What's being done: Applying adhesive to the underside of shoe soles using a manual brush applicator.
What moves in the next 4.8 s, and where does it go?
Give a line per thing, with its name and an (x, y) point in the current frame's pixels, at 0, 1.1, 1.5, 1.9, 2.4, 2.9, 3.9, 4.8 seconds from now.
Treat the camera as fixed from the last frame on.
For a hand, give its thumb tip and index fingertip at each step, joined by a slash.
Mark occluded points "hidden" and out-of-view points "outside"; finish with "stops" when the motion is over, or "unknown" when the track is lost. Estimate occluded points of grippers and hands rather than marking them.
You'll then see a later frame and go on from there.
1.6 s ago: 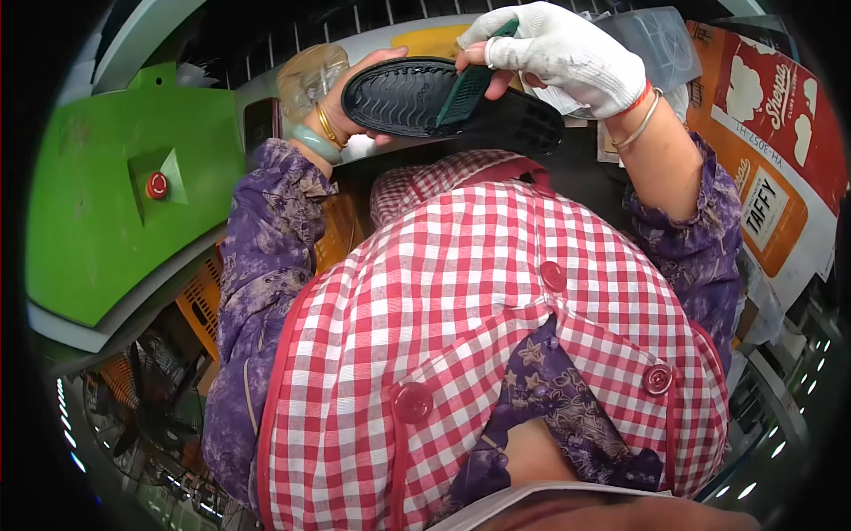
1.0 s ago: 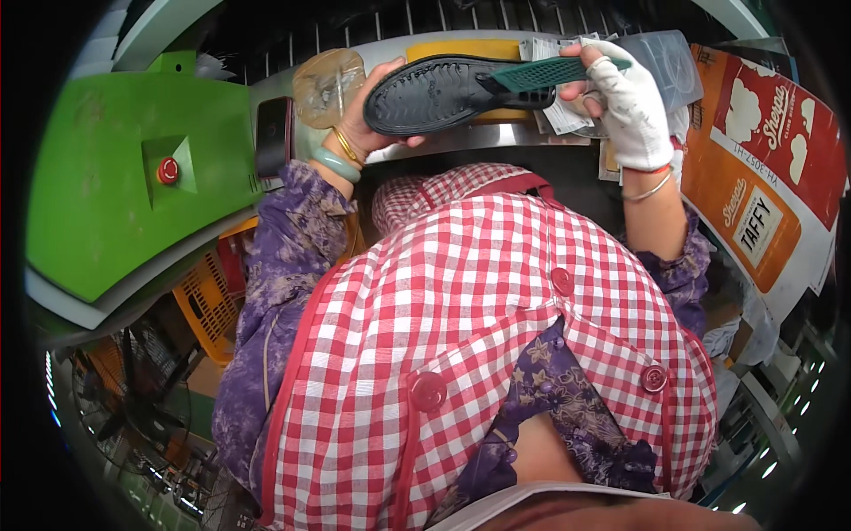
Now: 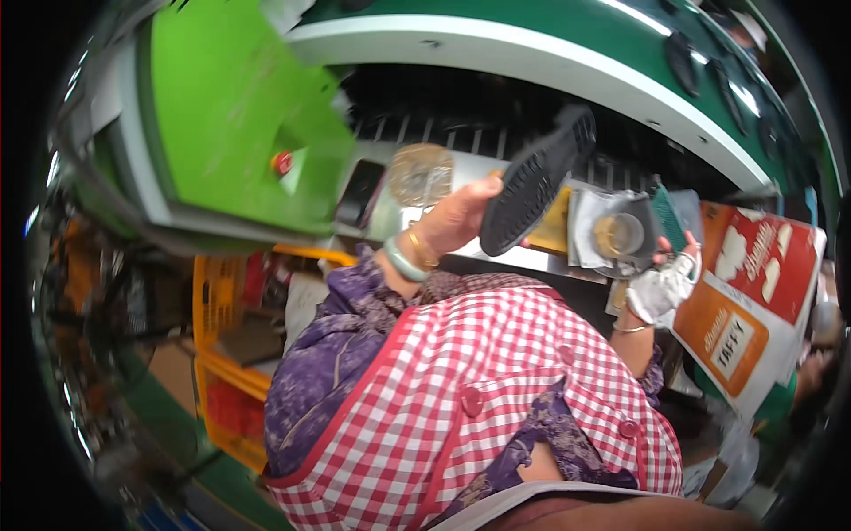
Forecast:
green adhesive brush: (669, 222) (642, 254) (632, 246) (634, 246) (625, 242) (620, 220) (586, 249) (569, 236)
black shoe sole: hidden outside (497, 77) (536, 215) (535, 210) (572, 212) (573, 216) (555, 256)
left hand: (498, 180)/(536, 184) outside (465, 140)/(482, 107) (516, 232)/(531, 207) (511, 200)/(533, 198) (521, 175)/(571, 191) (534, 170)/(578, 200) (558, 187)/(563, 235)
right hand: (696, 250)/(688, 232) (662, 260)/(658, 254) (645, 249)/(643, 245) (647, 248)/(645, 244) (655, 250)/(642, 245) (653, 224)/(637, 213) (613, 240)/(598, 236) (585, 218)/(573, 220)

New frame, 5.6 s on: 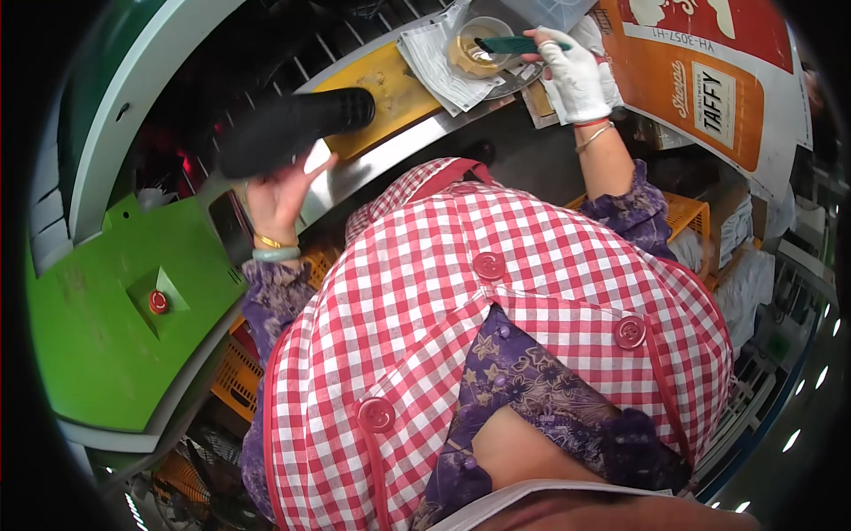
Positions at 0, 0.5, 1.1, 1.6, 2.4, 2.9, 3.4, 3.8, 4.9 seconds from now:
green adhesive brush: (515, 45) (501, 55) (439, 60) (445, 49) (459, 32) (435, 104) (400, 131) (356, 136) (452, 78)
black shoe sole: (295, 129) (342, 139) (385, 59) (396, 69) (402, 77) (400, 73) (408, 106) (402, 142) (383, 121)
left hand: (265, 152)/(288, 125) (306, 169)/(342, 150) (329, 98)/(386, 70) (343, 109)/(401, 83) (354, 124)/(411, 103) (339, 108)/(399, 88) (336, 111)/(400, 102) (329, 115)/(372, 131) (312, 103)/(354, 117)
right hand: (542, 37)/(528, 35) (528, 47)/(515, 47) (493, 33)/(458, 33) (494, 37)/(470, 26) (503, 12)/(477, 10) (470, 75)/(450, 79) (412, 88)/(398, 94) (347, 104)/(347, 113) (464, 44)/(452, 55)

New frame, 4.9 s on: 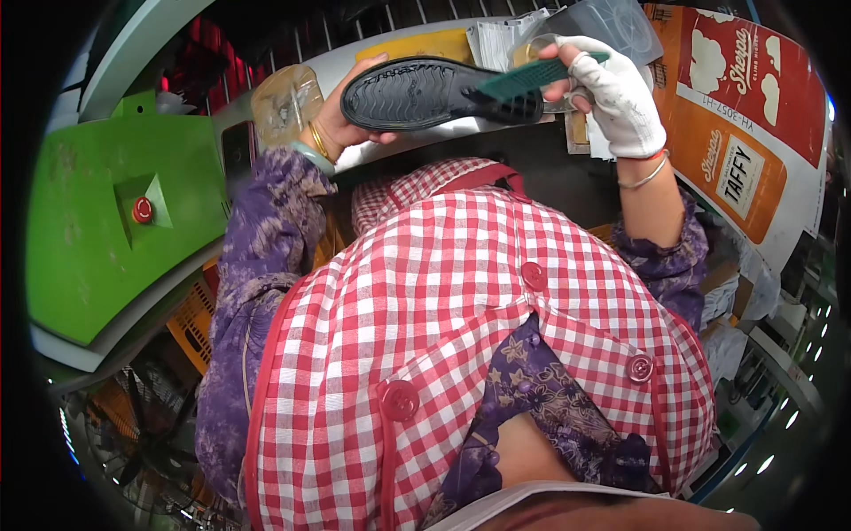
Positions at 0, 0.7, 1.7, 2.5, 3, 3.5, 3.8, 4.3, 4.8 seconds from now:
green adhesive brush: (532, 77) (600, 36) (600, 73) (576, 74) (567, 85) (538, 57) (527, 70) (505, 98) (480, 95)
black shoe sole: (441, 96) (437, 54) hidden hidden hidden hidden hidden hidden hidden
black shoe sole: hidden hidden hidden (420, 73) (422, 87) (468, 63) (471, 60) (466, 48) (469, 89)
left hand: (381, 54)/(416, 82) (377, 46)/(432, 45) unknown
right hand: (557, 50)/(537, 56) (633, 75)/(628, 49) (640, 94)/(630, 80) (601, 74)/(591, 69) (603, 84)/(587, 81) (589, 52)/(559, 42) (571, 61)/(545, 57) (541, 82)/(520, 77) (508, 54)/(484, 61)

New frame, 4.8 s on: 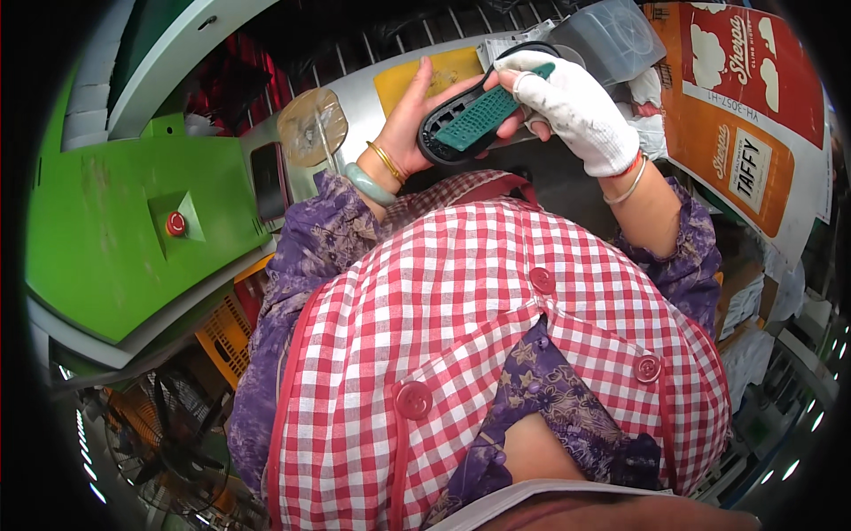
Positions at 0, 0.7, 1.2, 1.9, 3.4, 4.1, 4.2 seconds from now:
green adhesive brush: (485, 113) (450, 109) (527, 117) (575, 80) (556, 48) (537, 79) (531, 84)
black shoe sole: (481, 106) (476, 136) (453, 126) (402, 138) (492, 73) stops
left hand: (418, 58)/(493, 83) (416, 59)/(469, 100) (404, 69)/(453, 97) (360, 156)/(400, 149) (436, 94)/(494, 87) (429, 88)/(493, 86) (428, 86)/(493, 83)
right hand: (506, 71)/(487, 80) (450, 74)/(442, 82) (559, 86)/(542, 91) (598, 78)/(589, 74) (598, 52)/(581, 36) (580, 70)/(559, 66) (576, 73)/(554, 70)

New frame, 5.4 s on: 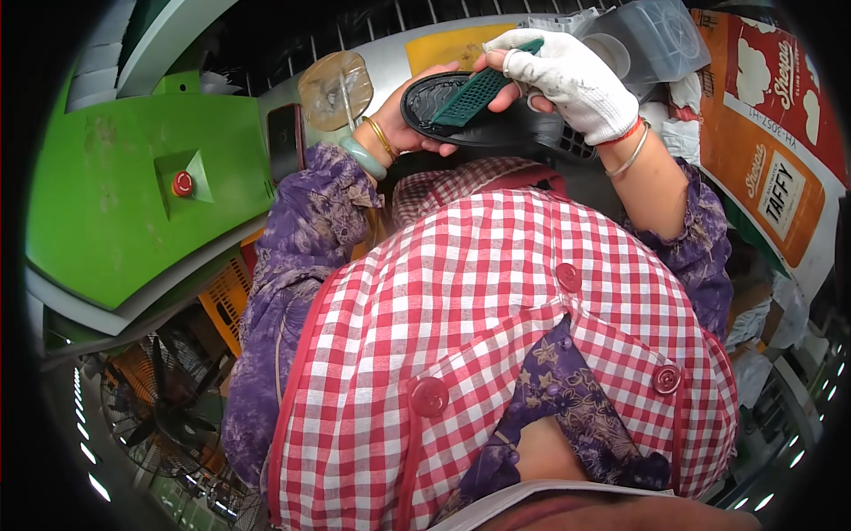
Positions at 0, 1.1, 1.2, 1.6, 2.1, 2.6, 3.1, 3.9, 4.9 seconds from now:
green adhesive brush: (479, 90) (585, 79) (574, 57) (520, 79) (706, 54) (682, 71) (675, 97) (627, 85) (610, 82)
black shoe sole: (497, 115) (490, 90) (499, 78) (504, 58) outside hidden hidden hidden hidden
black shoe sole: hidden hidden hidden hidden hidden hidden hidden outside (479, 74)
left hand: (446, 61)/(475, 89) (435, 44)/(473, 71) (434, 39)/(480, 64) (441, 35)/(491, 51) outside unknown
right hand: (494, 47)/(480, 61) (618, 48)/(596, 54) (617, 38)/(594, 40) (550, 73)/(538, 65) (752, 108)/(727, 70) (724, 108)/(703, 82) (713, 128)/(698, 109) (647, 85)/(640, 79) (653, 82)/(634, 77)

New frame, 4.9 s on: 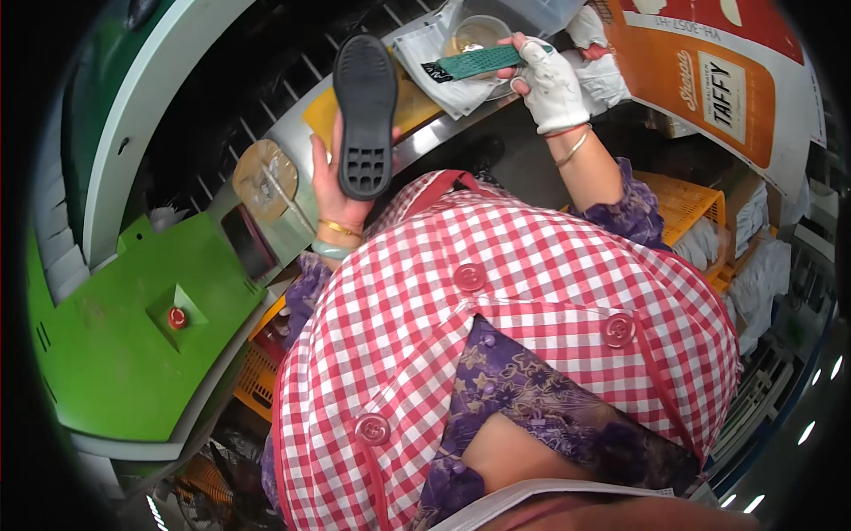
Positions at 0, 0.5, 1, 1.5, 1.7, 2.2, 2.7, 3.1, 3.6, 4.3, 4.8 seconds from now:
green adhesive brush: (481, 61) (418, 70) (406, 114) (392, 122) (376, 128) (358, 139) (443, 125) (495, 46) (489, 55) (410, 85) (426, 41)
black shoe sole: (364, 117) (379, 92) (370, 81) (395, 101) (407, 130) (413, 144) (400, 148) (308, 136) (341, 144) (371, 73) (384, 77)
left hand: (310, 137)/(349, 105) (300, 125)/(360, 78) (299, 107)/(353, 65) (314, 96)/(389, 79) (326, 91)/(402, 88) (342, 91)/(400, 96) (347, 95)/(403, 121) (285, 155)/(303, 132) (309, 178)/(341, 156) (321, 118)/(368, 86) (336, 126)/(391, 96)
right hand: (521, 39)/(503, 43) (456, 40)/(434, 44) (436, 81)/(417, 88) (399, 81)/(390, 95) (373, 85)/(369, 98) (341, 113)/(342, 114) (452, 97)/(443, 99) (516, 34)/(507, 31) (515, 43)/(505, 43) (447, 57)/(426, 56) (466, 22)/(446, 16)

